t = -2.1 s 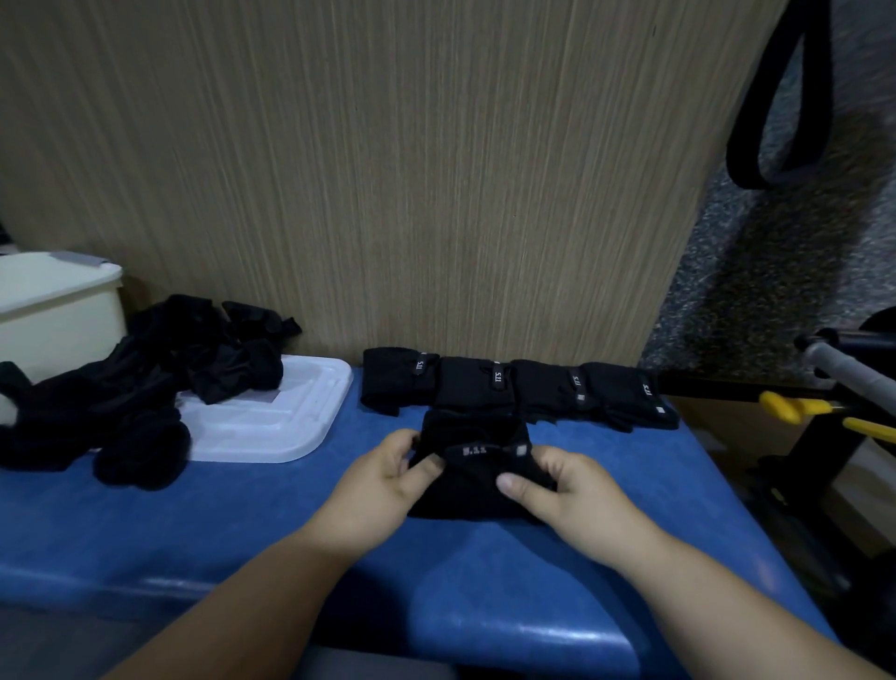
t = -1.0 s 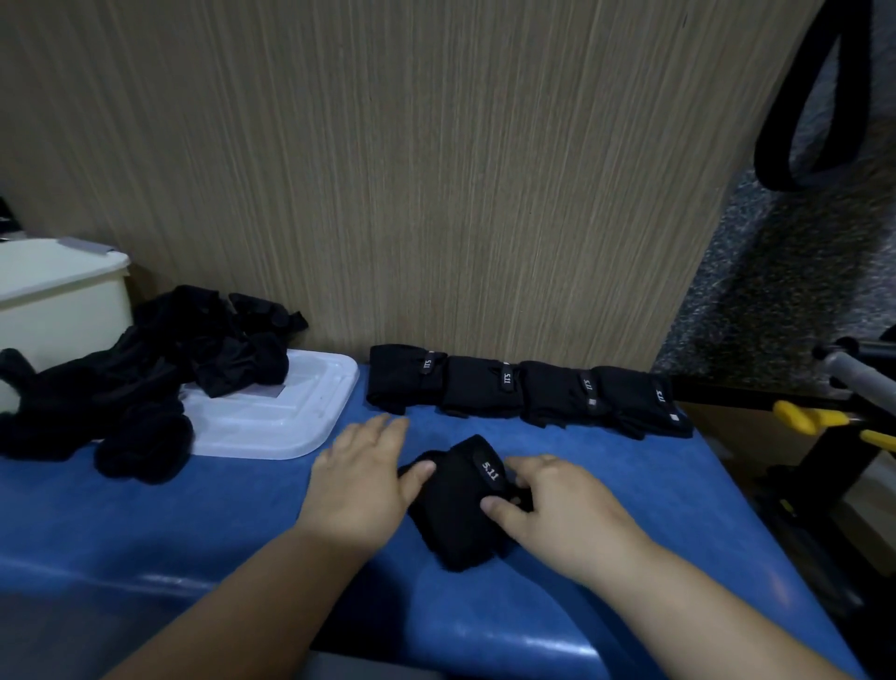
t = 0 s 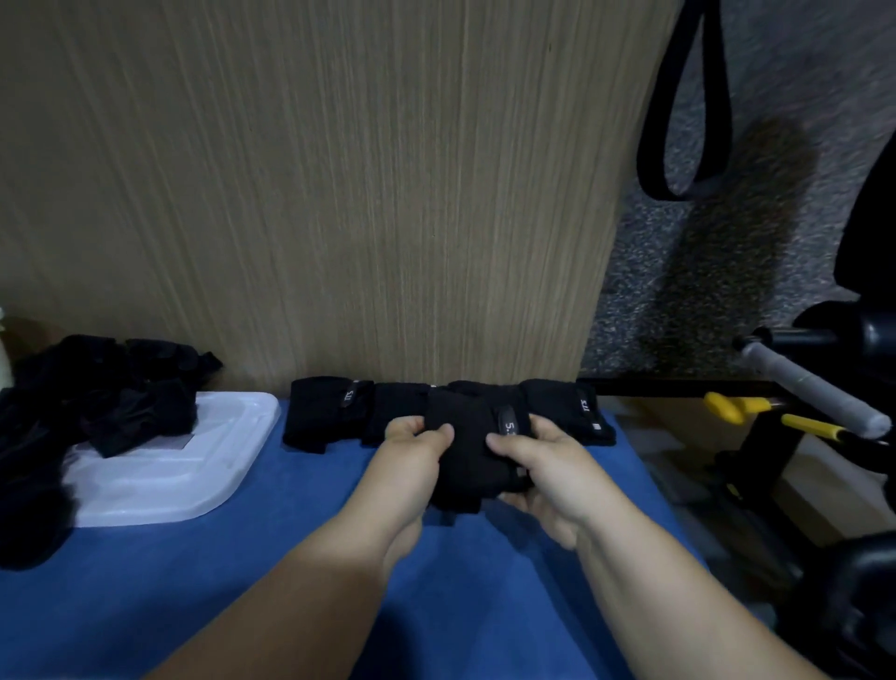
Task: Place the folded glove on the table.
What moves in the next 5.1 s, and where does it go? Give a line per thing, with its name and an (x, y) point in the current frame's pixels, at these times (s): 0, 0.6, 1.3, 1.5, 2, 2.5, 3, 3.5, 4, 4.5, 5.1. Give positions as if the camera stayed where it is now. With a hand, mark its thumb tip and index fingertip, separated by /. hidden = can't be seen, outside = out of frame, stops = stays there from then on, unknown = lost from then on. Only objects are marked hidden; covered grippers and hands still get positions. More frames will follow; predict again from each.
folded black glove bundle: (473, 446) (564, 395) (555, 412) (552, 413) (542, 405) (560, 396) stops
black fingerless glove: (28, 522) (28, 522) (28, 522) (28, 522) (28, 522) (28, 522) (28, 522) (60, 500) (279, 509) (395, 516) (395, 522)
left hand: (449, 422)/(444, 415) (547, 369)/(527, 359) (553, 383)/(548, 361) (551, 389)/(541, 372) (536, 389)/(520, 366) (262, 449)/(257, 435) outside (26, 511)/(19, 486) (236, 506)/(257, 480) (365, 529)/(372, 509) (370, 507)/(343, 518)
right hand: (483, 438)/(482, 421) (588, 374)/(615, 369) (570, 395)/(576, 372) (567, 398)/(574, 379) (568, 381)/(573, 364) (409, 451)/(397, 445) (121, 504)/(119, 489) (41, 509)/(59, 469) (245, 525)/(277, 484) (380, 530)/(409, 489) (432, 523)/(434, 521)

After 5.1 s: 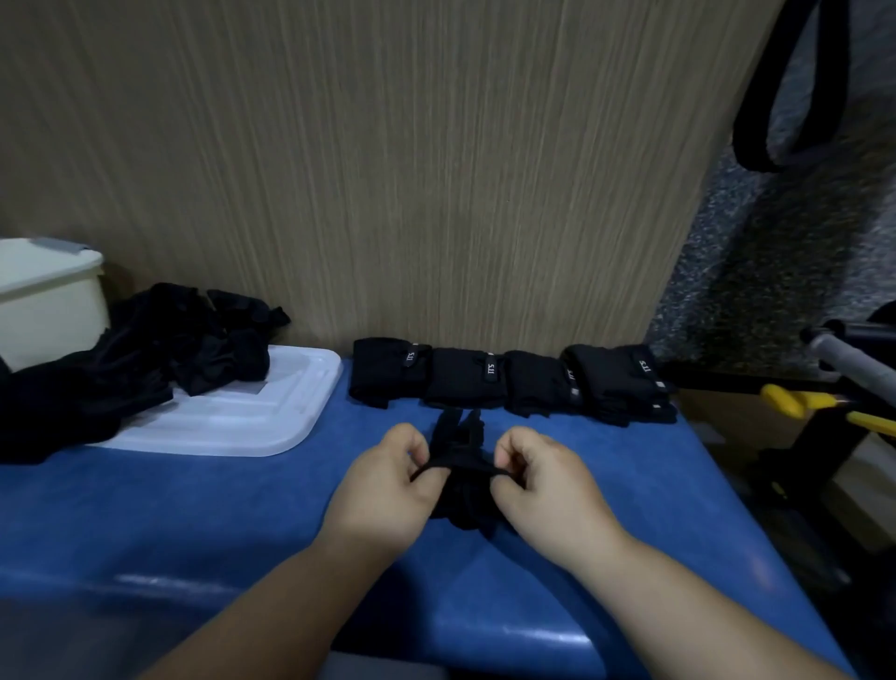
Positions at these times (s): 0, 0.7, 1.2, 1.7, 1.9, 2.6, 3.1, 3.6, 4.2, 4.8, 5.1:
black fingerless glove: (462, 474) (448, 449) (491, 474) (486, 453) (473, 461) (485, 469) (467, 471) (513, 467) (520, 505) stops
left hand: (441, 457)/(417, 465) (439, 448)/(442, 434) (467, 492)/(506, 451) (456, 430)/(465, 466) (452, 436)/(469, 432) (457, 453)/(441, 429) (445, 435)/(461, 427) (490, 439)/(476, 407) (495, 464)/(509, 431) (503, 487)/(498, 442) (483, 484)/(490, 437)
right hand: (499, 478)/(504, 475) (459, 479)/(491, 480) (480, 425)/(476, 453) (498, 454)/(478, 427) (489, 444)/(484, 425) (495, 438)/(481, 438) (504, 431)/(518, 446) (526, 450)/(548, 394) (520, 478)/(509, 439) (518, 508)/(512, 447) (529, 469)/(548, 462)

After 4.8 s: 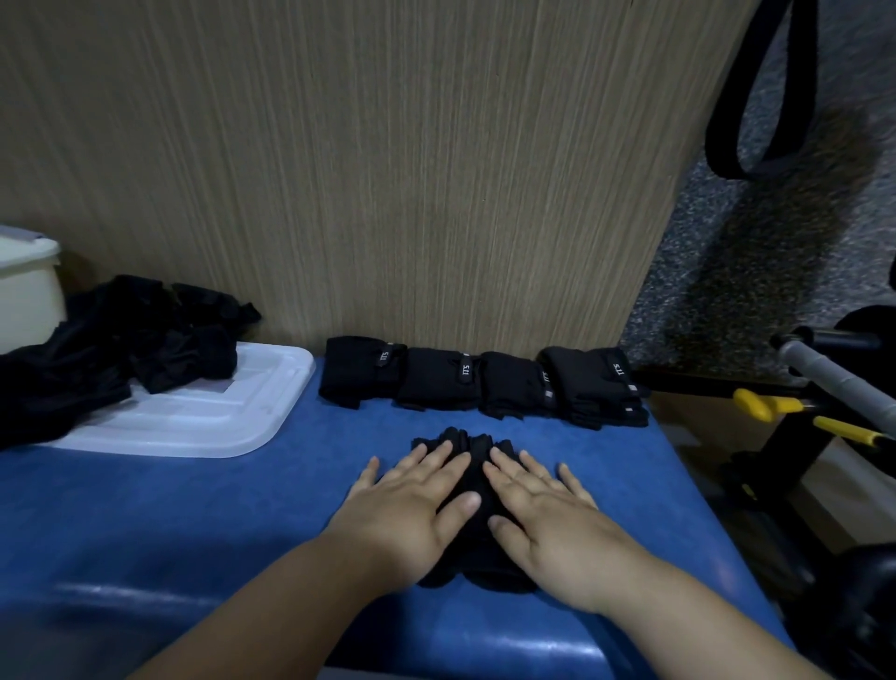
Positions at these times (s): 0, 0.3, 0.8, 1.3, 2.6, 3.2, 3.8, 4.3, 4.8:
black fingerless glove: (476, 512) (479, 511) (606, 511) (600, 506) (610, 493) stops
black fingerless glove: hidden hidden hidden hidden (32, 382) (39, 382) (238, 426) (407, 461) (449, 448)
left hand: (471, 490)/(469, 444) (451, 487)/(461, 440) (557, 498)/(568, 454) (573, 504)/(574, 456) (37, 435)/outside (17, 410)/(2, 401) (227, 454)/(232, 426) (394, 508)/(388, 481) (439, 462)/(425, 469)
right hand: (486, 512)/(483, 450) (498, 472)/(519, 465) (615, 476)/(636, 459) (592, 501)/(597, 450) (96, 424)/(122, 402) (94, 401)/(97, 387) (296, 427)/(272, 398) (448, 445)/(470, 380) (466, 492)/(484, 457)

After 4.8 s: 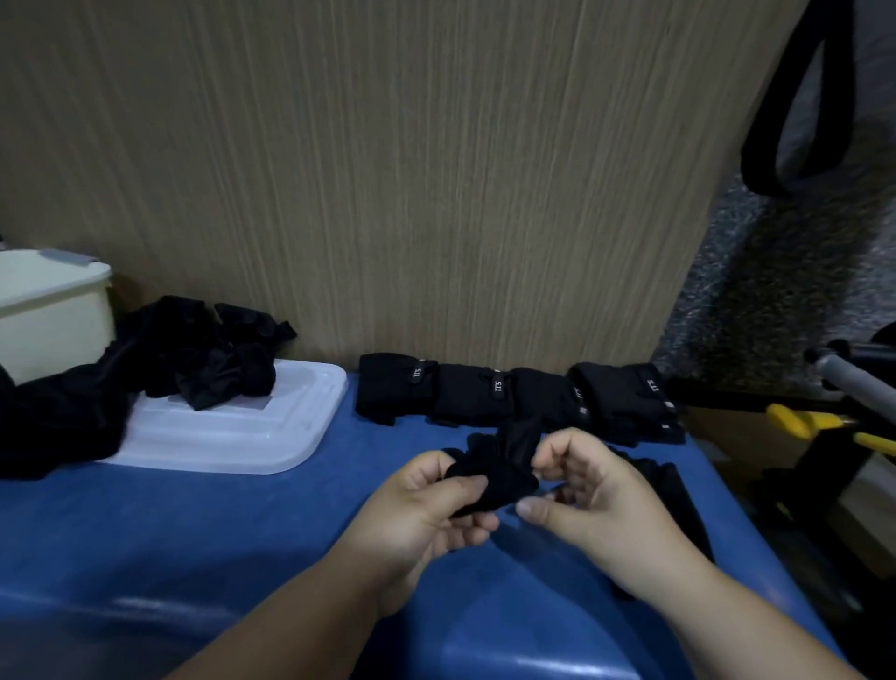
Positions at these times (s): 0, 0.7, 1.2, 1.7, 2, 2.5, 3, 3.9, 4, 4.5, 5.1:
black fingerless glove: (672, 505) (672, 505) (672, 505) (672, 505) (672, 505) (672, 505) (672, 505) (672, 505) (672, 505) (672, 505) (661, 530)
black fingerless glove: (497, 467) (518, 498) (497, 513) (504, 490) (495, 492) (462, 488) (501, 510) (497, 512) (497, 512) (507, 511) (516, 567)
left hand: (484, 481)/(471, 488) (497, 509)/(499, 513) (487, 494)/(468, 496) (485, 496)/(451, 505) (470, 452)/(468, 504) (432, 462)/(442, 441) (484, 502)/(440, 417) (485, 512)/(490, 463) (484, 514)/(488, 464) (485, 510)/(484, 461) (536, 538)/(536, 481)
right hand: (512, 512)/(532, 477) (532, 499)/(548, 501) (492, 505)/(505, 487) (536, 492)/(544, 490) (534, 501)/(538, 493) (489, 545)/(501, 518) (519, 476)/(523, 454) (495, 529)/(504, 468) (495, 533)/(505, 468) (521, 527)/(517, 461) (652, 507)/(723, 537)

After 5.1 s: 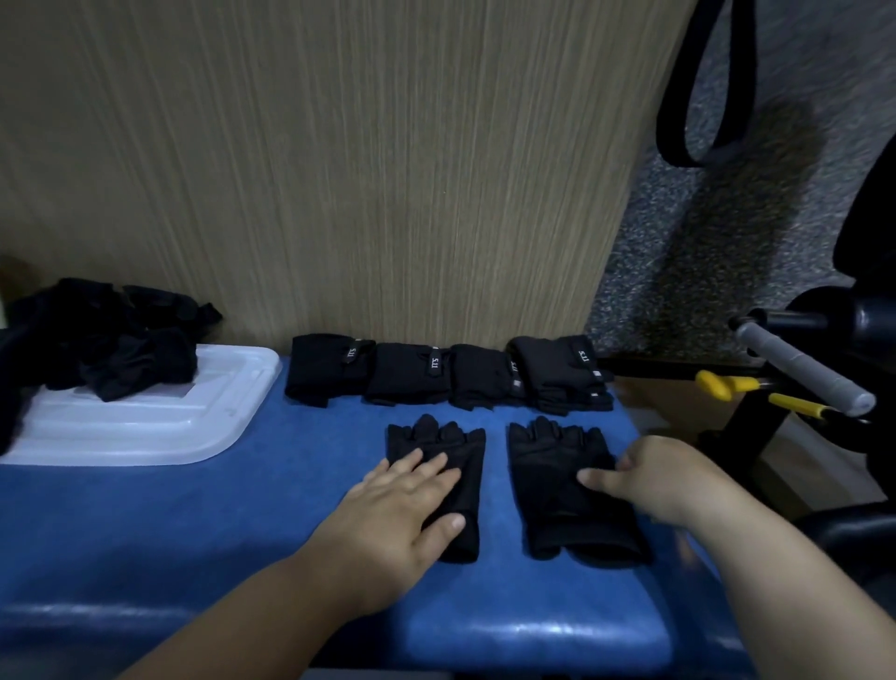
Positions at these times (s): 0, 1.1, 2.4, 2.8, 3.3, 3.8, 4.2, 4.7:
black fingerless glove: (571, 491) (447, 455) (428, 464) (435, 465) (433, 465) (434, 463) (428, 449) (422, 439)
black fingerless glove: (441, 487) (441, 487) (441, 487) (441, 487) (441, 487) (426, 534) (436, 476) (415, 458)
left hand: (460, 508)/(464, 453) (416, 459)/(447, 451) (417, 474)/(424, 439) (429, 466)/(454, 431) (405, 489)/(428, 446) (390, 524)/(443, 470) (428, 477)/(430, 476) (417, 468)/(418, 439)
right hand: (574, 471)/(636, 493) (491, 423)/(488, 431) (472, 461)/(465, 439) (462, 458)/(445, 432) (481, 485)/(457, 447) (501, 519)/(467, 468) (489, 563)/(461, 461) (468, 449)/(460, 453)

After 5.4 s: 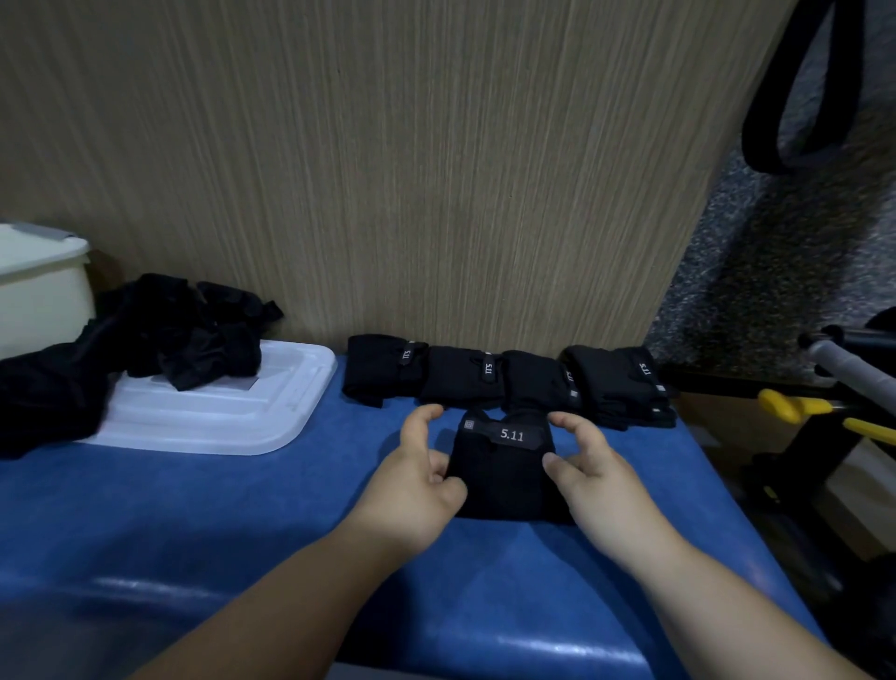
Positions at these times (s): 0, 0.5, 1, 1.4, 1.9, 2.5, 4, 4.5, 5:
black fingerless glove: (504, 470) (520, 476) (500, 482) (480, 483) (505, 433) (554, 338) (557, 373) (550, 370) (533, 365)
black fingerless glove: (504, 470) (520, 476) (500, 482) (480, 483) (504, 433) (554, 338) (557, 374) (550, 370) (533, 365)
left hand: (454, 477)/(444, 398) (501, 488)/(519, 430) (446, 472)/(473, 423) (465, 453)/(431, 479) (486, 415)/(457, 391) (542, 338)/(519, 307) (561, 375)/(558, 354) (565, 368)/(563, 338) (493, 378)/(486, 350)
right hand: (543, 451)/(540, 415) (544, 464)/(521, 404) (517, 471)/(509, 437) (479, 497)/(520, 464) (531, 409)/(550, 422) (569, 331)/(589, 325) (584, 368)/(601, 347) (587, 364)/(600, 343) (535, 357)/(531, 341)

